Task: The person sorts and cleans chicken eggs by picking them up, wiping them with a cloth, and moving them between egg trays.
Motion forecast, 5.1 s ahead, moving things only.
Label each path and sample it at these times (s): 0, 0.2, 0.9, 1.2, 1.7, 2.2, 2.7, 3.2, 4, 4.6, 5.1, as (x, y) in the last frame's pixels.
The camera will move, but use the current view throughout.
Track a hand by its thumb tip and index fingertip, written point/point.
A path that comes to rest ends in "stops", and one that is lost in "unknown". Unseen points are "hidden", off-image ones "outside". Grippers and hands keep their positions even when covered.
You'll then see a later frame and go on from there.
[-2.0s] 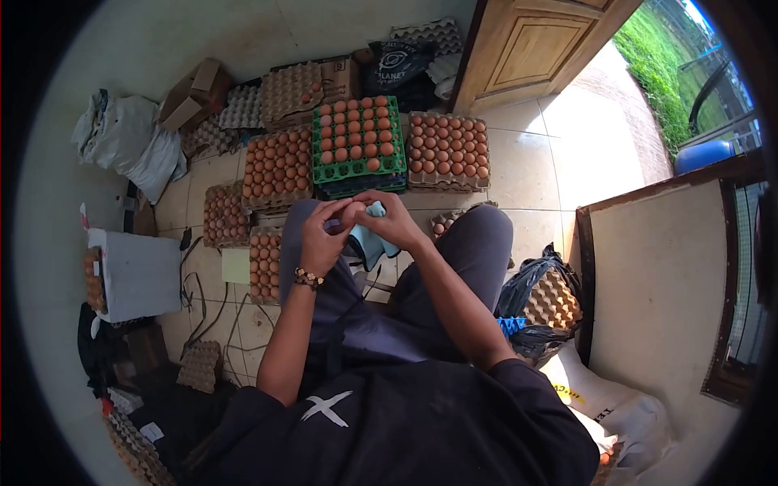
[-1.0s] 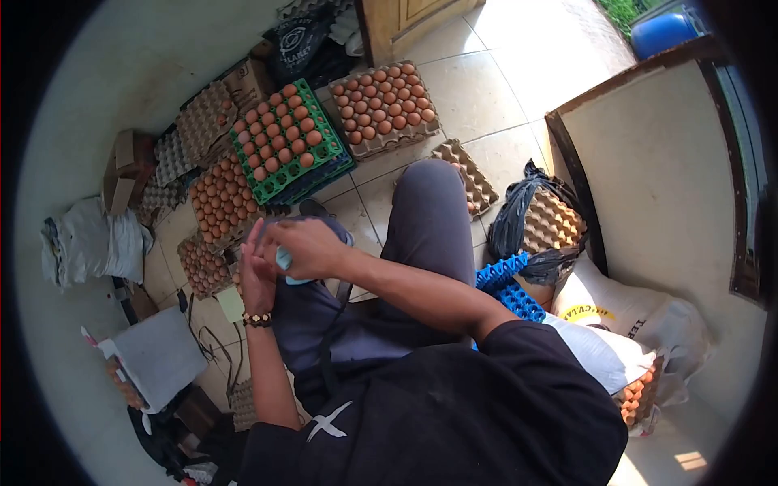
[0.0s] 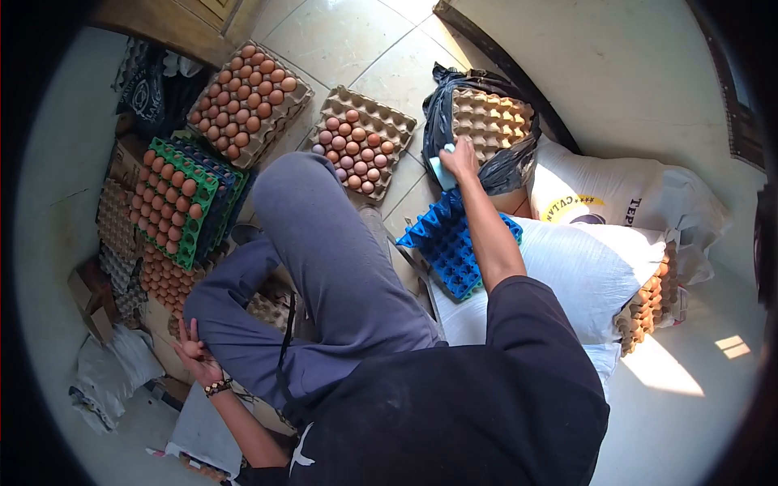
brown egg: (192, 349) (190, 345) (189, 343) (188, 340) (189, 341) (189, 338) (189, 334) stops
light blue cloth with black edging: (442, 170) (457, 203) (451, 187) (438, 193) (452, 234) (456, 225) (464, 205) (473, 185) (465, 194) (447, 207) (437, 193)
black plastic bag of egg trays: (484, 129) (481, 129) (482, 130) (480, 130) (463, 147) (463, 149) (467, 139) (471, 122) stops
left hand: (170, 341)/(178, 319) (169, 336)/(177, 316) (169, 331)/(179, 313) (170, 329)/(180, 312) (170, 330)/(180, 314) (172, 324)/(180, 311) (171, 318)/(180, 307) stops
right hand: (444, 150)/(458, 141) (455, 186)/(464, 180) (454, 173)/(468, 158) (441, 179)/(448, 173) (454, 215)/(456, 211) (463, 208)/(463, 215) (474, 192)/(478, 194) (486, 177)/(484, 177) (471, 183)/(464, 183) (453, 192)/(453, 187) (443, 191)/(448, 177)

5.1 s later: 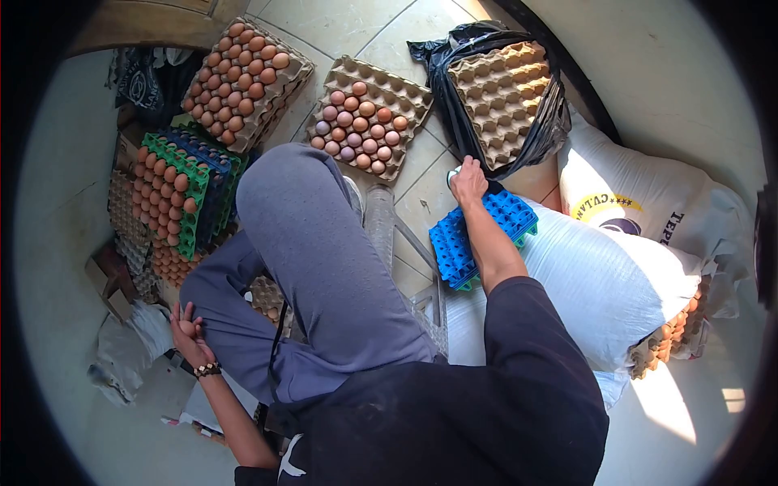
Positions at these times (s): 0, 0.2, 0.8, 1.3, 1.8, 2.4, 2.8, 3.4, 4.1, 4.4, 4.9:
light blue cloth with black edging: (453, 179) (452, 177) (455, 176) (453, 182) (456, 187) (464, 191) (484, 185) (483, 180) (480, 177) (482, 176) (544, 165)
empty cardboard egg tray: (501, 100) (501, 100) (501, 100) (501, 100) (501, 100) (501, 100) (501, 100) (494, 98) (495, 97) (500, 92) (550, 87)
right hand: (461, 177)/(468, 160) (461, 170)/(477, 151) (463, 169)/(482, 148) (465, 168)/(479, 158) (468, 175)/(480, 165) (476, 179)/(485, 173) (502, 180)/(502, 181) (494, 161)/(508, 170) (487, 155)/(481, 160) (486, 148)/(483, 155) (563, 127)/(548, 127)

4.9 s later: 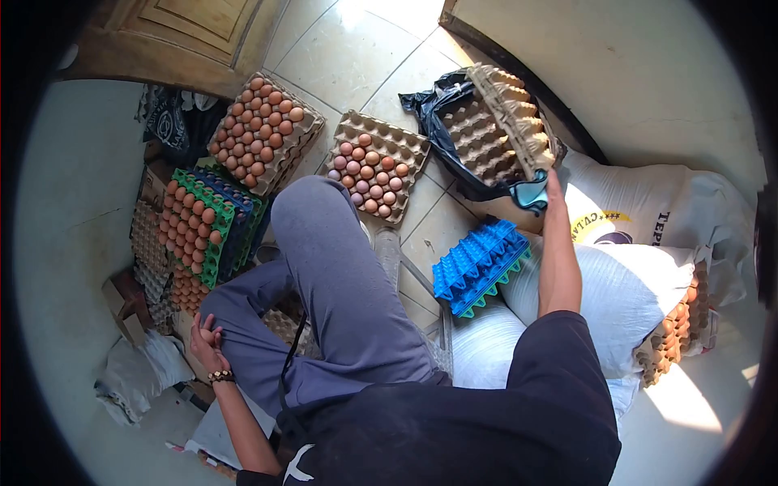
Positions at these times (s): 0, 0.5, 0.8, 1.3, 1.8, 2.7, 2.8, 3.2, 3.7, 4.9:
light blue cloth with black edging: (529, 193) (551, 210) (527, 203) (478, 201) (465, 204) (500, 197) (513, 191) (530, 155) (540, 169) (660, 207)
empty cardboard egg tray: (515, 119) (576, 85) (548, 87) (499, 130) (498, 131) (496, 125) (502, 120) (504, 92) (511, 96) (630, 78)
small stack of empty cardboard egg trays: (507, 124) (559, 110) (536, 107) (493, 141) (489, 139) (466, 136) stops
left hand: (192, 322)/(198, 313) (192, 333)/(197, 321) (192, 334)/(197, 323) (193, 334)/(197, 323) (194, 330)/(198, 320) (193, 325)/(198, 316) (193, 326)/(198, 316) (192, 337)/(197, 326) stops
right hand: (542, 155)/(529, 157) (583, 163)/(544, 160) (540, 163)/(535, 160) (491, 183)/(498, 181) (481, 191)/(501, 188) (501, 176)/(505, 173) (514, 166)/(516, 163) (524, 134)/(527, 131) (546, 139)/(548, 136) (681, 154)/(671, 145)

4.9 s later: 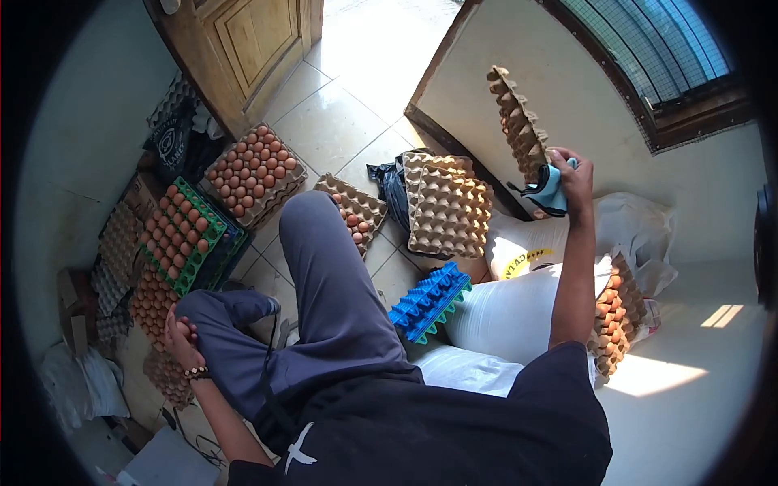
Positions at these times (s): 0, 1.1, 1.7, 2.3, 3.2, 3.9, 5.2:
light blue cloth with black edging: (548, 190) (412, 305) (405, 301) (370, 276) (247, 267) (330, 270) (285, 110)
empty cardboard egg tray: (519, 125) (285, 305) (279, 304) (286, 300) (273, 313) (272, 299) (225, 113)
left hand: (169, 313)/(174, 303) (214, 323)/(225, 317) (203, 319)/(215, 307) (209, 321)/(218, 305) (209, 328)/(213, 306) (198, 295)/(208, 275) (435, 364)/(463, 306)
right hand: (552, 155)/(548, 155) (377, 296)/(368, 244) (370, 293)/(363, 257) (331, 257)/(318, 211) (207, 263)/(199, 249) (295, 264)/(279, 249) (257, 86)/(259, 70)

